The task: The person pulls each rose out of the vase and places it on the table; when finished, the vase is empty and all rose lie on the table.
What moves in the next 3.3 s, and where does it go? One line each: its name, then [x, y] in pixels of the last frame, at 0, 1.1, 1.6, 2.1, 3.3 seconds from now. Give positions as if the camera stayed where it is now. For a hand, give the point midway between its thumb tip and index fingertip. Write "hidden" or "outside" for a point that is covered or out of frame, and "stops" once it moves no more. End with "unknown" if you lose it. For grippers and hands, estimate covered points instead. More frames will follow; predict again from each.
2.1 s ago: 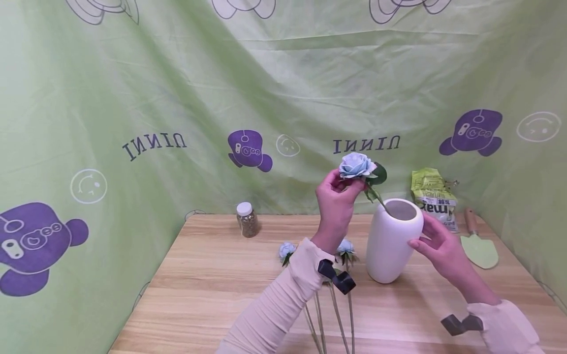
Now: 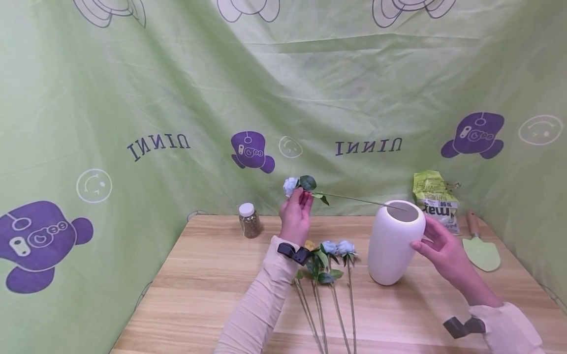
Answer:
light blue rose: [306, 191] [283, 197] [277, 213] [271, 248] [280, 270]
left hand: [302, 188] [279, 193] [275, 211] [267, 243] [269, 258]

